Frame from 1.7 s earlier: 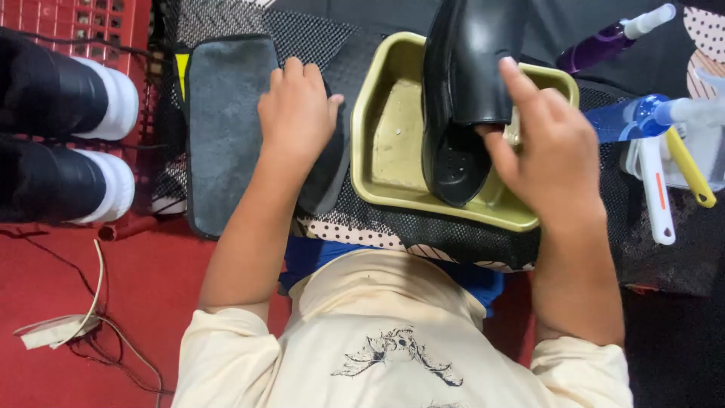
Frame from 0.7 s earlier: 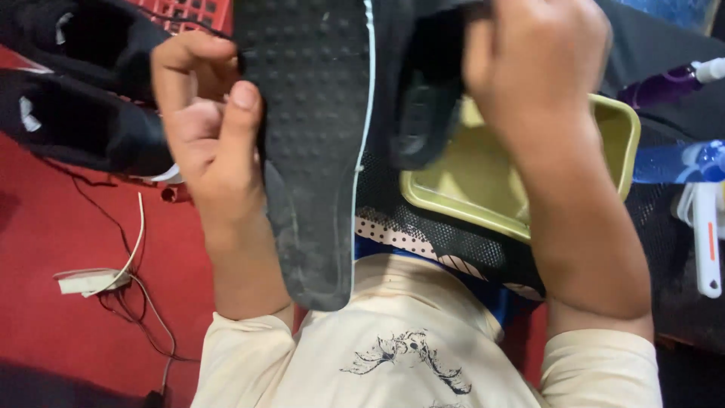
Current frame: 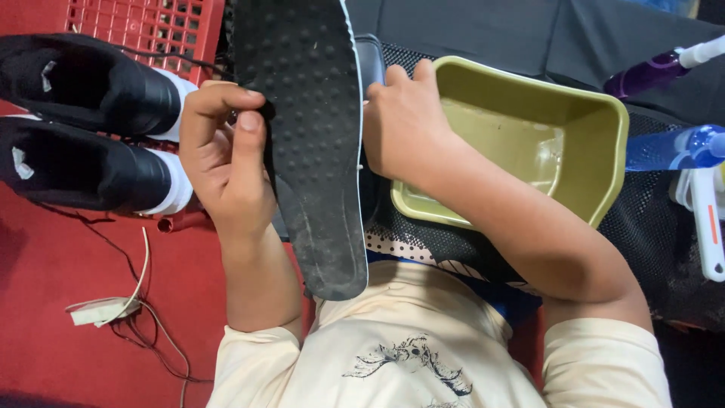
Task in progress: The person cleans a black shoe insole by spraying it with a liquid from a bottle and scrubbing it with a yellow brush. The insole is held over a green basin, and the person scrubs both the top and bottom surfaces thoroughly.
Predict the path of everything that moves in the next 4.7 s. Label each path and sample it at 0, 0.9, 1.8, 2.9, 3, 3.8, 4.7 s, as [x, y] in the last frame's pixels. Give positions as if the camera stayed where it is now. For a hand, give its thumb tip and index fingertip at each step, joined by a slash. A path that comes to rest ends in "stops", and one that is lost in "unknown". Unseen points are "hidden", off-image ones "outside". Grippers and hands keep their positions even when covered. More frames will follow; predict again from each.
black shoe insole: [308, 130] [521, 121] [513, 158] [496, 157] stops
black leather shoe: [369, 102] [398, 92] stops
blue spray bottle: [685, 148] [685, 148] [685, 148] [703, 186] [703, 206] [577, 253] [575, 261]
left hand: [246, 113]/[253, 103] [481, 132]/[483, 117] [451, 145]/[464, 105] [437, 181]/[441, 117] stops
right hand: [379, 133]/[382, 129] [592, 148]/[539, 124] [551, 142]/[543, 112] [702, 162]/outside [698, 183]/outside [576, 243]/[565, 209] [578, 250]/[565, 211]

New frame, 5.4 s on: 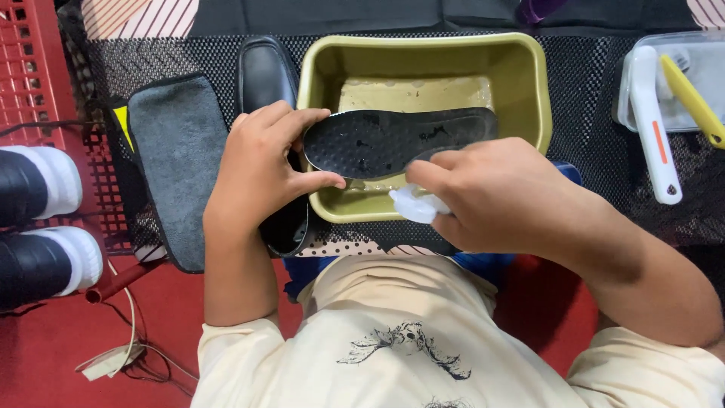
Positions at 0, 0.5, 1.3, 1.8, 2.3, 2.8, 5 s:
black shoe insole: [399, 141] [400, 140] [401, 130] [402, 133] [411, 140] [405, 142] [413, 136]
blue spray bottle: [436, 209] [538, 183] [631, 40] stops
yellow brush: [692, 100] [692, 100] [692, 100] [692, 100] [685, 90] [686, 96] outside
left hand: [344, 187]/[325, 117] [344, 188]/[326, 118] [354, 187]/[320, 120] [341, 187]/[327, 128] [362, 205]/[330, 188] [333, 199]/[324, 186] [314, 199]/[328, 196]
right hand: [442, 213]/[433, 188] [542, 195]/[537, 172] [655, 10]/[709, 1] [719, 103]/outside [694, 128]/[703, 125] [705, 130]/[711, 122] outside/[721, 146]

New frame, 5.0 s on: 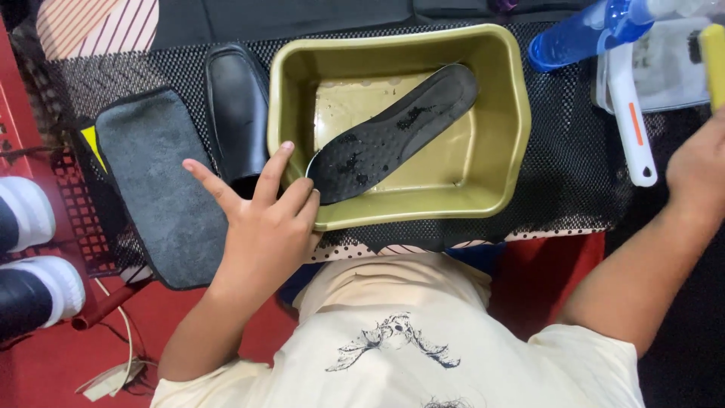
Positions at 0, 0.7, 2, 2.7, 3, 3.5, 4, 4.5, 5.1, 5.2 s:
black shoe insole: [391, 136] [386, 129] [386, 123] [383, 130] [384, 126] [384, 127] [383, 125] [380, 136] [380, 124] [384, 125]
yellow brush: [715, 74] [364, 159] [358, 139] [363, 128] [361, 142] [379, 164] [361, 135] [360, 126] [366, 172] [350, 154]
left hand: [295, 209]/[309, 205] [302, 210]/[304, 203] [315, 218]/[306, 199] [312, 218]/[302, 205] [311, 218]/[302, 205] [311, 219]/[302, 204] [307, 220]/[302, 204] [307, 221]/[302, 205] [310, 225]/[305, 203] [310, 228]/[305, 205]
right hand: outside/[702, 119] [432, 166]/[383, 145] [407, 151]/[375, 139] [416, 139]/[385, 130] [412, 146]/[382, 136] [433, 151]/[389, 157] [420, 132]/[380, 132] [410, 132]/[376, 125] [410, 161]/[372, 167] [395, 154]/[362, 149]

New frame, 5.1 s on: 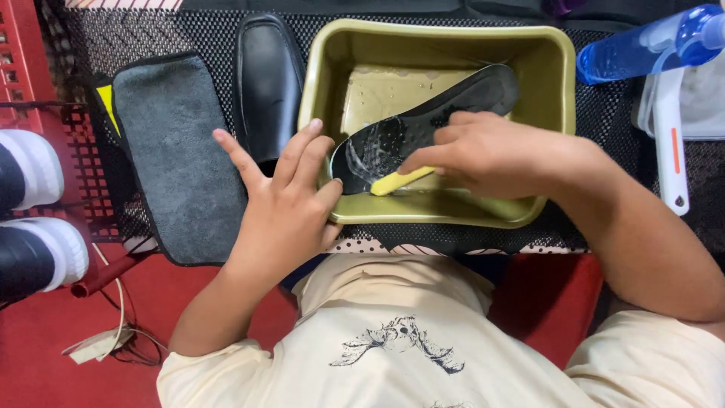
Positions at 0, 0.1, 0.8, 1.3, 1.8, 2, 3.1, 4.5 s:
black shoe insole: [417, 127] [422, 128] [414, 145] [418, 129] stops
yellow brush: [406, 177] [390, 156] [388, 140] [382, 172] [391, 168] [382, 173] [390, 168] [375, 159]
left hand: [331, 220]/[330, 197] [331, 223]/[330, 200] [326, 211]/[327, 199] [326, 210]/[325, 196] [318, 197]/[326, 181] [317, 189]/[330, 180] [317, 187]/[327, 183] [323, 183]/[329, 170]
right hand: [441, 168]/[400, 169] [427, 159]/[393, 149] [429, 154]/[393, 140] [434, 164]/[386, 156] [420, 169]/[387, 157] [412, 180]/[378, 169] [437, 161]/[388, 158] [430, 162]/[374, 159]

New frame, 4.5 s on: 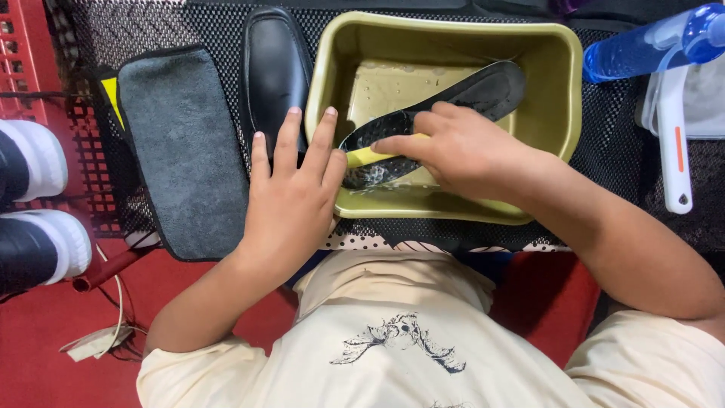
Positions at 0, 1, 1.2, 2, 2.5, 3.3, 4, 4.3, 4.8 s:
yellow brush: [379, 153] [390, 157] [420, 121] [410, 140] outside [714, 117] [717, 122] outside outside
left hand: [327, 176]/[333, 163] [325, 183]/[334, 176] [327, 183]/[331, 180] [323, 190]/[327, 183] [323, 209]/[331, 185] [326, 224]/[334, 197] [325, 225]/[333, 196] [329, 223]/[335, 195] [331, 221]/[332, 195]
right hand: [434, 156]/[378, 153] [440, 159]/[398, 145] [454, 144]/[419, 123] [454, 159]/[418, 135] [714, 170]/outside [719, 148]/outside [714, 152]/outside [718, 157]/outside [722, 158]/outside

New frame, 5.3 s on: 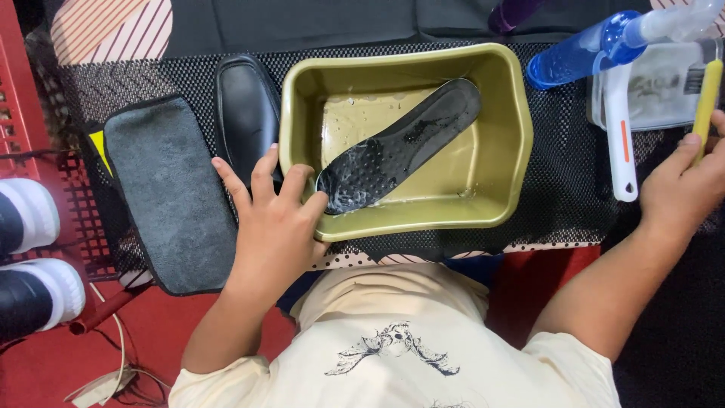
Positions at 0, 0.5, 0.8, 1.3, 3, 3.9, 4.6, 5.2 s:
yellow brush: [706, 104] [672, 110] [672, 109] [667, 110] [697, 107] [432, 162] [383, 165] [385, 181]
right hand: [693, 142]/[706, 115] [672, 143]/[680, 118] [673, 142]/[685, 117] [670, 144]/[678, 119] [699, 138]/[713, 117] [478, 177]/[454, 157] [418, 166]/[393, 158] [426, 172]/[395, 164]

